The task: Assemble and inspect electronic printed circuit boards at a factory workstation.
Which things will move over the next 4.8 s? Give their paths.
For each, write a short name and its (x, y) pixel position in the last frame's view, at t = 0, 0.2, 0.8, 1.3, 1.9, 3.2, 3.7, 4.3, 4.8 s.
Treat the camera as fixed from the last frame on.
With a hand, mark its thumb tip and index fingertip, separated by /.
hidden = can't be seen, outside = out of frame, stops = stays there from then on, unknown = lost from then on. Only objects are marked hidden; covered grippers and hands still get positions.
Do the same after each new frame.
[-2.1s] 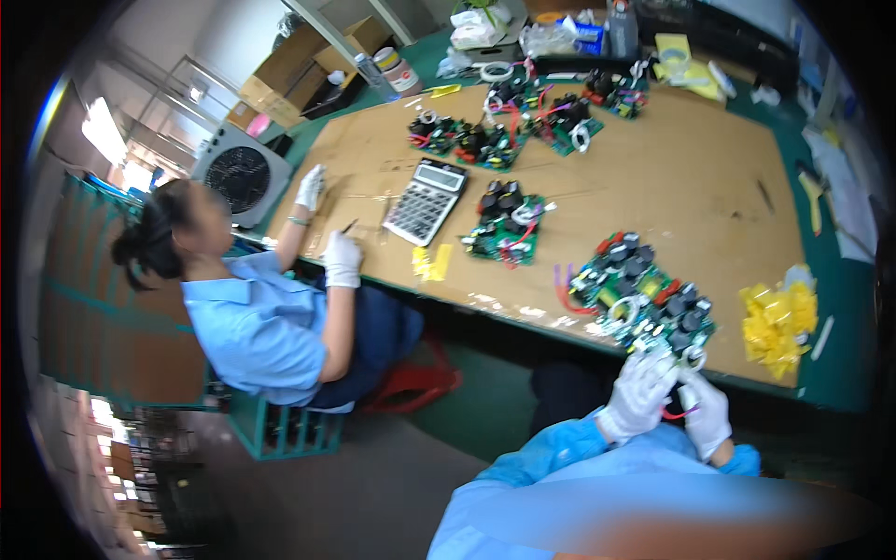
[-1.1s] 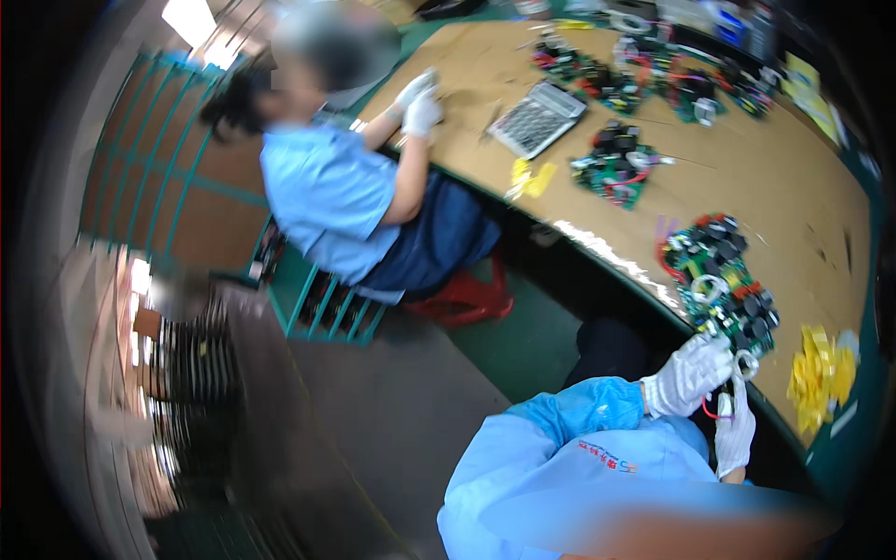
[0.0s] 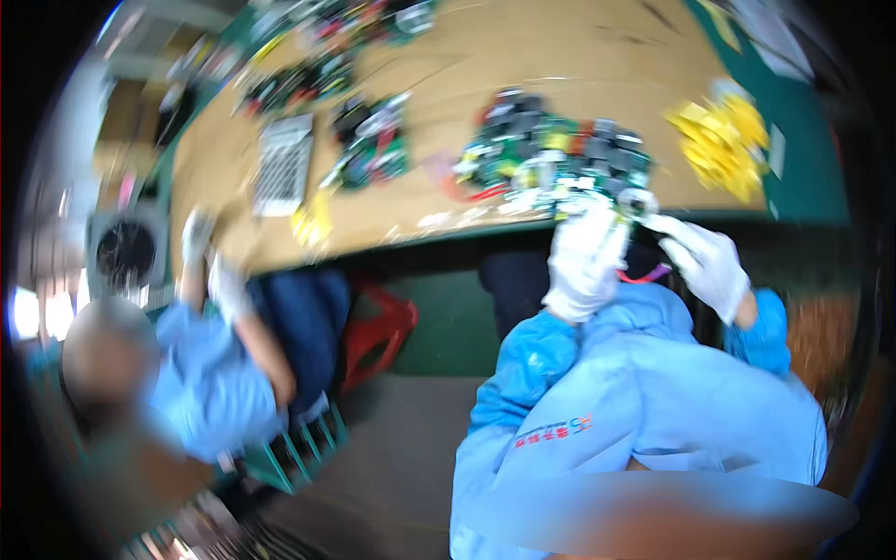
black tweezers: hidden (667, 238) (636, 248) (693, 212) (761, 163) (629, 218) (673, 201) (719, 184) (698, 184)
strip of yellow tape: hidden (621, 218) (604, 222) (604, 222) (739, 134) hidden hidden hidden hidden
left hand: (618, 256)/(624, 226) (610, 260)/(631, 239) (610, 264)/(623, 243) (606, 254)/(629, 244) (620, 270)/(631, 245) (632, 189)/(653, 169) (631, 188)/(655, 161) (157, 233)/(160, 224) (237, 121)/(244, 122)
right hand: (673, 241)/(660, 221) (674, 254)/(663, 230) (652, 263)/(632, 228) (654, 257)/(631, 235) (760, 176)/(755, 147) (666, 244)/(644, 219) (672, 229)/(655, 210) (718, 199)/(722, 169) (701, 199)/(704, 169)

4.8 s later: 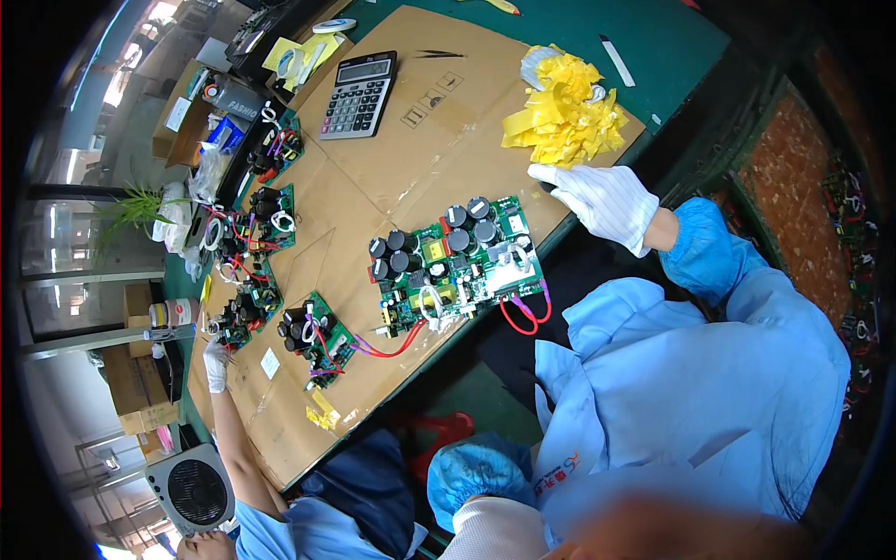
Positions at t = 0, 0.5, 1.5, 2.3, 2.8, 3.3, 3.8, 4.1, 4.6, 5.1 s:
green circuit board with long red leads: (413, 277) (413, 277) (416, 278) (447, 202) (465, 247) (484, 291) (493, 300) (462, 304) (442, 304) (446, 300)
green circuit board with looped red leads: (493, 252) (493, 252) (501, 260) (417, 282) (412, 299) (409, 303) (410, 285) (432, 228) (434, 218) (445, 213)
black tweezers: (547, 185) (559, 181) (464, 203) hidden hidden hidden (522, 242) (518, 241) (511, 239) (504, 237)
left hand: (227, 371)/(231, 368) (283, 363)/(293, 343) (482, 317)/(441, 307) (346, 238)/(332, 228) (489, 291)/(464, 270) (477, 354)/(446, 357) (499, 326)/(450, 334) (405, 300)/(399, 297) (377, 342)/(373, 315) (396, 334)/(381, 317)
right hand: (562, 193)/(541, 168) (577, 190)/(555, 165) (470, 225)/(466, 211) (489, 274)/(472, 266) (499, 239)/(482, 218) (548, 212)/(522, 201) (522, 264)/(513, 257) (531, 330)/(492, 311) (508, 223)/(483, 201) (499, 254)/(484, 231)

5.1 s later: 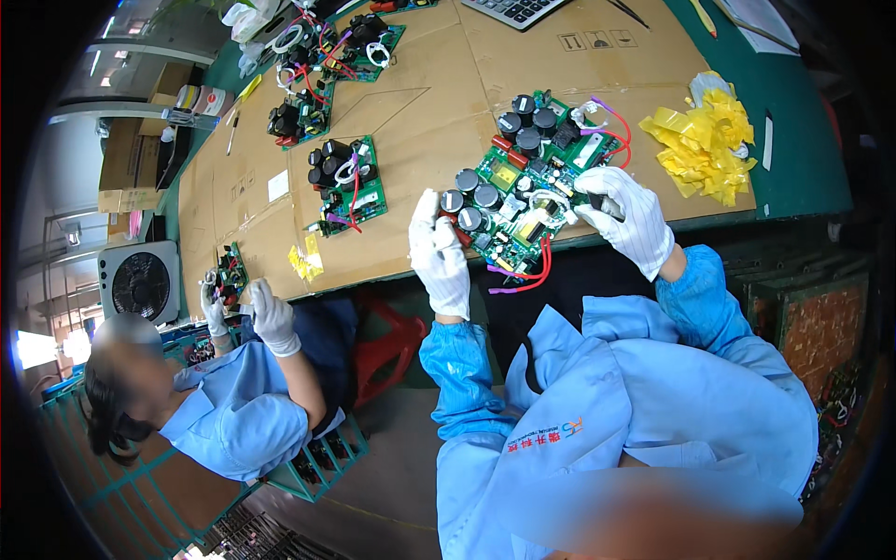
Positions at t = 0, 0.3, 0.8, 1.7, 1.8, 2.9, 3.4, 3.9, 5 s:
green circuit board with long red leads: (501, 220) (505, 232) (452, 221) (466, 158) (476, 144) (460, 150) (479, 139) (430, 136) (508, 209)
green circuit board with looped red leads: (556, 143) (572, 160) (522, 144) (539, 106) (534, 99) (533, 96) (541, 86) (542, 78) (580, 64)
black tweezers: (595, 202) (599, 225) (464, 86) (465, 33) hidden hidden hidden hidden hidden
left hand: (434, 223)/(425, 198) (389, 225)/(401, 194) (438, 223)/(445, 204) (472, 195)/(417, 157) (489, 143)/(458, 112) (478, 100)/(459, 110) (471, 93)/(462, 101) (481, 89)/(463, 96) (555, 261)/(527, 224)
right hand: (580, 212)/(582, 184) (588, 235)/(585, 210) (497, 114)/(492, 105) (475, 62)/(474, 54) (486, 36)/(473, 21) (512, 58)/(484, 31) (509, 46)/(493, 24) (511, 31)/(517, 10) (540, 175)/(531, 153)

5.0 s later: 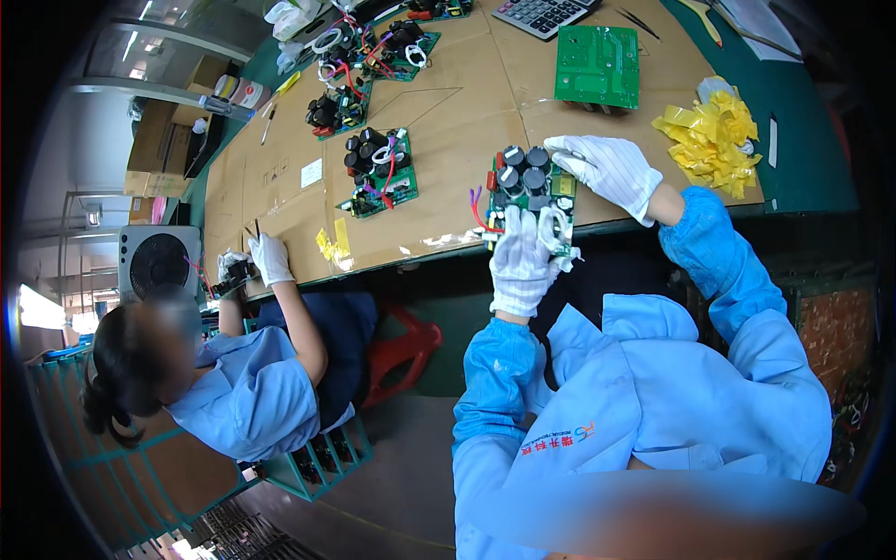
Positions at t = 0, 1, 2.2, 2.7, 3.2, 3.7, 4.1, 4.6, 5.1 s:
left hand: (575, 252)/(550, 212) (616, 221)/(603, 181) (629, 235)/(627, 205) stops

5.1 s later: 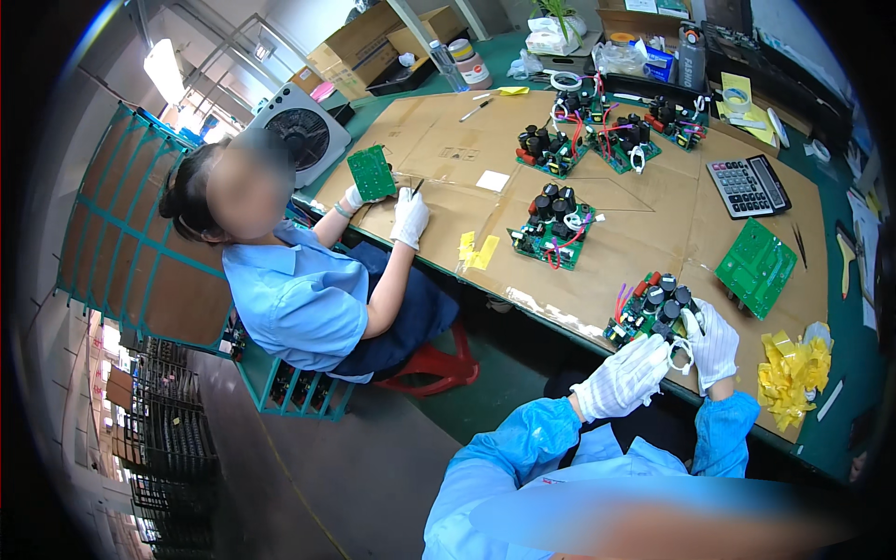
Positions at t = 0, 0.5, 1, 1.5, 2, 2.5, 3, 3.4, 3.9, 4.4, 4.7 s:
black tweezers: hidden hidden hidden hidden (672, 362) (692, 363) (708, 365) (687, 359) (682, 357) (667, 367) (660, 369)
left hand: (650, 386)/(667, 358) (647, 376)/(666, 353) (646, 371)/(664, 360) (644, 379)/(665, 360) (645, 369)/(664, 356) (645, 365)/(663, 360) (649, 370)/(669, 357) (649, 373)/(667, 358) (645, 370)/(664, 357) stops
right hand: (687, 315)/(693, 304) (688, 314)/(693, 304) (691, 309)/(697, 315) (699, 304)/(704, 294) (653, 363)/(665, 331) (701, 301)/(701, 295) (703, 372)/(708, 355) (689, 370)/(693, 356) (682, 370)/(684, 354) (670, 389)/(667, 358) (675, 389)/(667, 357)

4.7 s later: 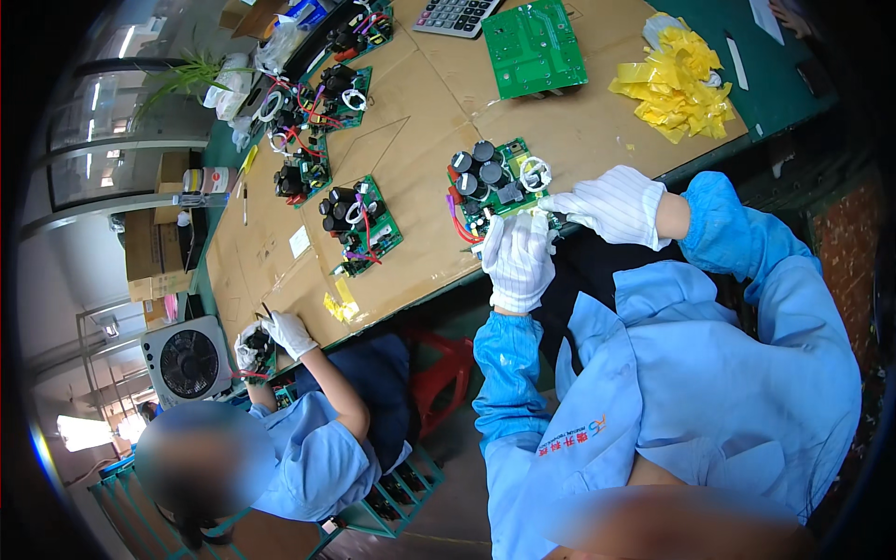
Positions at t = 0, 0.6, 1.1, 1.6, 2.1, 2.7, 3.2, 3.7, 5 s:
black tweezers: (559, 217) (564, 198) (562, 203) (553, 208) (579, 180) (612, 146) (545, 167) (552, 170) (556, 156)
strip of yellow tape: (521, 210) (521, 210) (536, 215) (525, 215) (588, 38) hidden hidden hidden hidden
left hand: (546, 235)/(544, 214) (562, 241)/(540, 222) (516, 213)/(497, 207) (516, 217)/(498, 211) (508, 218)/(490, 211) (515, 211)/(493, 185) (577, 220)/(567, 198) (586, 218)/(575, 202) (595, 209)/(577, 190)
right hand: (590, 215)/(553, 202) (578, 199)/(552, 187) (577, 202)/(547, 194) (579, 193)/(538, 195) (671, 67)/(638, 33) (624, 156)/(618, 140) (559, 173)/(543, 158) (567, 176)/(541, 163) (568, 158)/(542, 149)

